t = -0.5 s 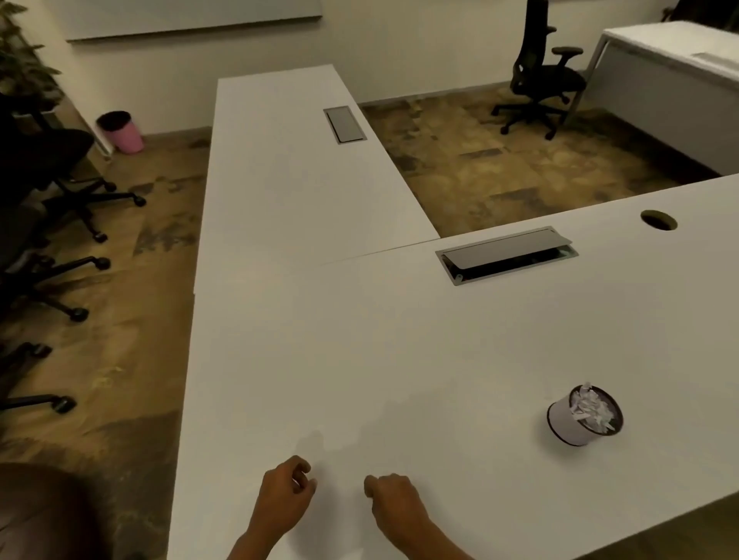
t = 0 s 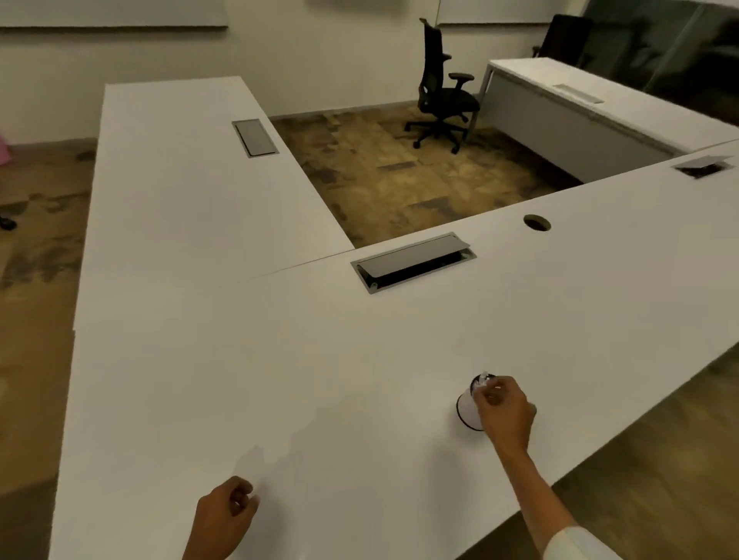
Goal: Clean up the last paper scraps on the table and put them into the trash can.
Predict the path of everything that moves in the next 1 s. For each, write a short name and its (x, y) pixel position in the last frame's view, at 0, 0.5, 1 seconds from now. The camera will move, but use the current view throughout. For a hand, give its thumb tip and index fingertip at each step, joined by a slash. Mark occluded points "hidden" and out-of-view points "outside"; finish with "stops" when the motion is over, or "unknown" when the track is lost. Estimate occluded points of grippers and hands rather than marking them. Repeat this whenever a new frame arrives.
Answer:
left hand: (256, 508)/(251, 503) (286, 488)/(283, 483) (310, 483)/(310, 476)
right hand: (477, 392)/(485, 391) (510, 387)/(499, 385) (489, 392)/(483, 393)

